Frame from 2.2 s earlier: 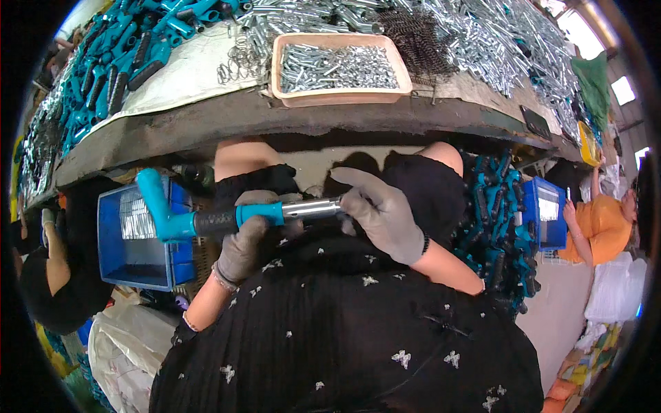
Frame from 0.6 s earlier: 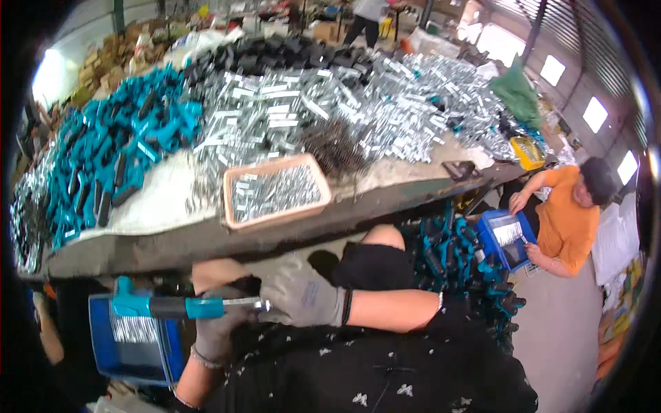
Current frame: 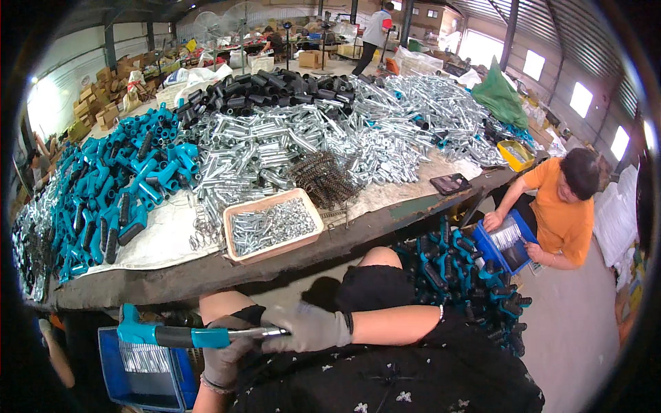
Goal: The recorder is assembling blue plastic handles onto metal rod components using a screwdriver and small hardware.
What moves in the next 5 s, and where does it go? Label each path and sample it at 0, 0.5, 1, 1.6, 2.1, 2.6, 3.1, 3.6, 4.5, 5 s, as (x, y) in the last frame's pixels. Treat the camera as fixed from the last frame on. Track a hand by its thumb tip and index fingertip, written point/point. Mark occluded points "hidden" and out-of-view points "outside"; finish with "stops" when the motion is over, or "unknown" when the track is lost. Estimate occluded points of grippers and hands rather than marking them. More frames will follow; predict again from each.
teal and black handle assembly with metal shaft: (181, 337) (192, 338) (192, 329) (188, 319) (201, 322) (309, 326) (324, 304) (321, 305) hidden hidden
left hand: (250, 338)/(253, 335) (262, 339)/(260, 337) (251, 330)/(258, 328) (246, 322)/(249, 317) (268, 320)/(266, 316) (272, 330)/(268, 318) (268, 301)/(264, 297) (264, 293)/(265, 292) (303, 304)/(304, 301) (314, 303)/(314, 292)
right hand: (268, 336)/(274, 345) (278, 347)/(278, 324) (271, 337)/(276, 333) (275, 338)/(271, 328) (282, 329)/(284, 318) (332, 281)/(317, 285) (324, 301)/(329, 299) (321, 300)/(322, 300) (303, 319)/(301, 316) (318, 320)/(319, 317)

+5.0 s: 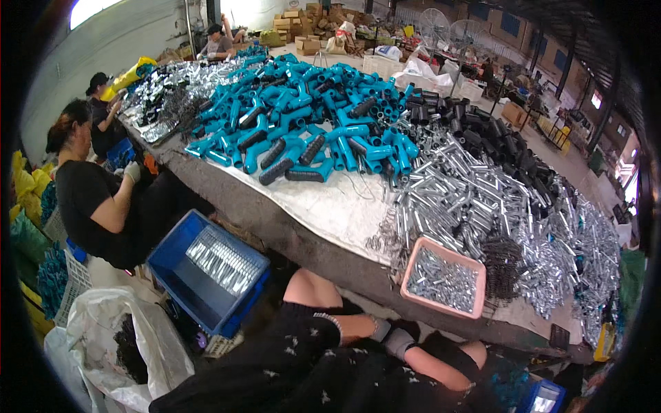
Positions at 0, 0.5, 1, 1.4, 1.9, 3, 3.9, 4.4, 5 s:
teal and black handle assembly with metal shaft: hidden (392, 386) hidden outside outside hidden hidden hidden hidden
left hand: (401, 346)/(407, 336) (357, 354)/(371, 349) (370, 367)/(393, 354) (368, 349)/(384, 336) (365, 351)/(381, 343) (357, 353)/(365, 343) (367, 310)/(377, 299) (367, 255)/(370, 235) (375, 277)/(382, 272)
right hand: (384, 355)/(386, 352) outside/(415, 412) unknown

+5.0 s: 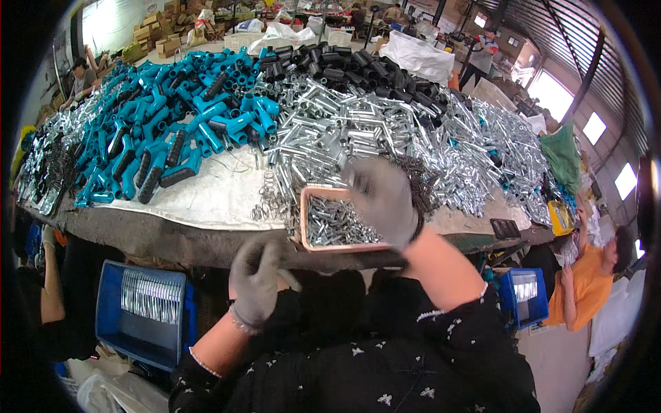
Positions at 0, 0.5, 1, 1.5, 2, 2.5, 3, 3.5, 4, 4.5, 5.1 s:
silver metal tube: (339, 157) (333, 330) (315, 319) (299, 309) (307, 314) (315, 324) (296, 317) (298, 322) (281, 331) hidden hidden
dark coil spring: hidden hidden hidden hidden hidden hidden (413, 160) (322, 326) (295, 324) hidden hidden
left hand: (280, 246)/(286, 238) (325, 330)/(324, 320) (320, 332)/(316, 320) (296, 302)/(307, 298) (298, 318)/(305, 317) (305, 329)/(305, 325) (287, 317)/(289, 319) (283, 329)/(281, 325) (270, 341)/(269, 329) (151, 297)/(153, 292) (159, 290)/(158, 289)
right hand: (351, 191)/(352, 180) (338, 343)/(329, 305) (330, 329)/(317, 316) (314, 264)/(311, 254) (337, 141)/(345, 140) (373, 156)/(380, 143) (407, 157)/(408, 147) (346, 328)/(342, 313) (304, 328)/(301, 312) (343, 301)/(336, 286) (364, 299)/(360, 294)

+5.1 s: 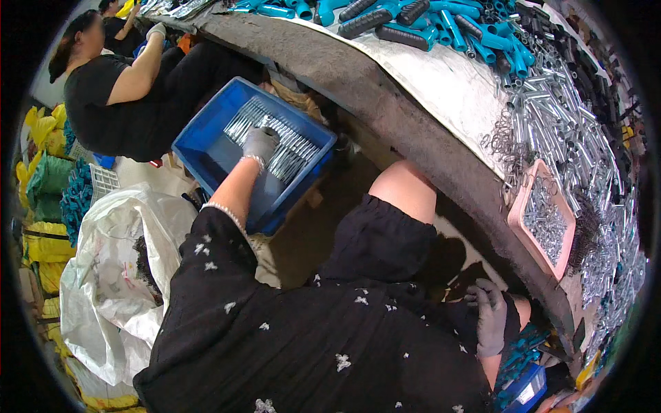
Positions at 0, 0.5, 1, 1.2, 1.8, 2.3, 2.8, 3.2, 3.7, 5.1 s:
silver metal tube: hidden hidden hidden hidden (444, 275) (446, 302) (455, 314) (455, 312) (452, 319) (443, 268)
dark coil spring: hidden hidden hidden hidden (453, 272) (469, 294) (467, 315) (466, 313) (462, 320) (454, 268)
thin metal rod with thick end: hidden hidden hidden hidden (427, 303) (465, 326) (486, 322) (485, 320) (469, 321) hidden
left hand: (275, 139)/(273, 137) (304, 161)/(301, 160) (297, 159)/(297, 161) (304, 160)/(303, 162) (426, 302)/(420, 297) (451, 316)/(458, 301) (441, 321)/(455, 303) (443, 318)/(447, 304) (437, 321)/(440, 306) (424, 271)/(428, 265)
right hand: (480, 290)/(477, 282) (469, 283)/(465, 274) (464, 282)/(461, 273) (464, 285)/(460, 275) (435, 318)/(443, 291) (473, 330)/(471, 323) (489, 322)/(491, 321) (475, 320)/(477, 318) (480, 314)/(471, 313) (456, 36)/(460, 33)

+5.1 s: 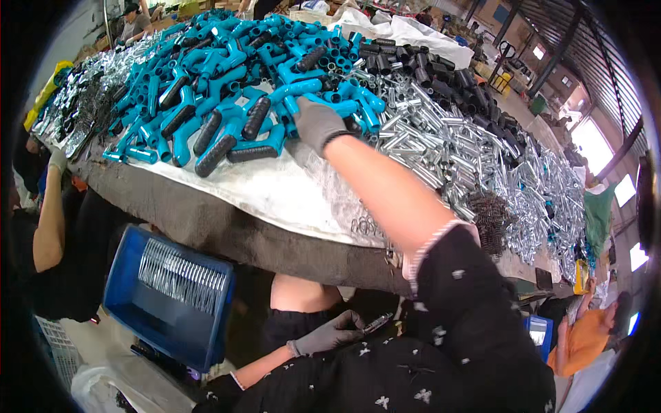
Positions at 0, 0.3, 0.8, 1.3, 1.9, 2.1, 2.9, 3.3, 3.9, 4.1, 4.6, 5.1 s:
silver metal tube: (376, 324) (373, 324) (365, 356) (367, 370) (373, 365) (372, 363) (364, 369) (369, 374) (365, 368) (363, 372) (384, 357) (389, 362)
dark coil spring: (384, 319) (382, 320) (385, 348) hidden hidden hidden hidden hidden hidden hidden hidden hidden
teal plastic sleeve with slot: (292, 106) (304, 106) (433, 332) (407, 361) (402, 341) (403, 336) (391, 346) (400, 346) (397, 333) (400, 330) (412, 312) (412, 315)
small metal screw: hidden hidden hidden hidden hidden hidden hidden hidden hidden hidden (457, 243) (417, 323)
left hand: (361, 335)/(361, 328) (359, 333)/(360, 327) (369, 345)/(366, 348) (386, 356)/(381, 356) (401, 344)/(399, 338) (398, 342)/(399, 337) (391, 345)/(391, 338) (396, 355)/(397, 344) (393, 348)/(386, 315) (396, 356)/(390, 321) (405, 314)/(412, 307) (408, 324)/(411, 312)
right hand: (304, 120)/(307, 114) (322, 111)/(320, 97) (448, 326)/(446, 321) (418, 362)/(418, 352) (423, 312)/(427, 303) (436, 237)/(435, 231) (411, 337)/(413, 324) (410, 351)/(409, 346) (470, 244)/(468, 230) (460, 243)/(458, 240) (460, 245)/(458, 238) (418, 327)/(424, 318)

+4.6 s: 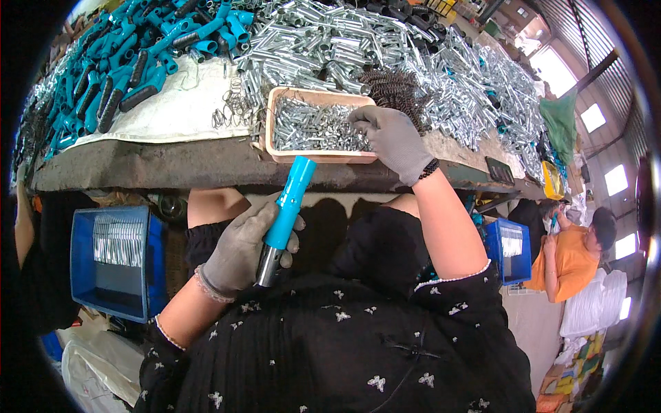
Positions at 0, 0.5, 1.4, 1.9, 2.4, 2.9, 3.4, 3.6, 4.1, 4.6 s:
silver metal tube: (268, 264) (279, 272) (268, 281) (262, 286) (260, 280) (263, 292) (272, 304) (272, 304) (271, 304) (274, 292)
teal plastic sleeve with slot: (290, 203) (296, 209) (290, 228) (263, 226) (264, 216) (272, 227) (284, 241) (283, 241) (285, 244) (275, 227)
small metal screw: (354, 125) (301, 217) hidden hidden hidden hidden hidden hidden hidden hidden
small metal screw: hidden hidden hidden hidden hidden (299, 228) (297, 245) (297, 247) (298, 250) hidden
left hand: (272, 203)/(297, 200) (285, 218)/(299, 207) (282, 250)/(290, 228) (247, 216)/(276, 222) (238, 201)/(283, 202) (245, 216)/(290, 212) (255, 225)/(299, 248) (250, 226)/(292, 245) (257, 234)/(306, 242) (248, 223)/(295, 225)
right hand: (357, 126)/(355, 119) (303, 222)/(309, 210) (289, 251)/(277, 211) (339, 129)/(344, 121) (361, 129)/(359, 128) (306, 226)/(303, 217) (296, 255)/(300, 244) (296, 257)/(298, 246) (303, 254)/(303, 245) (292, 235)/(291, 256)

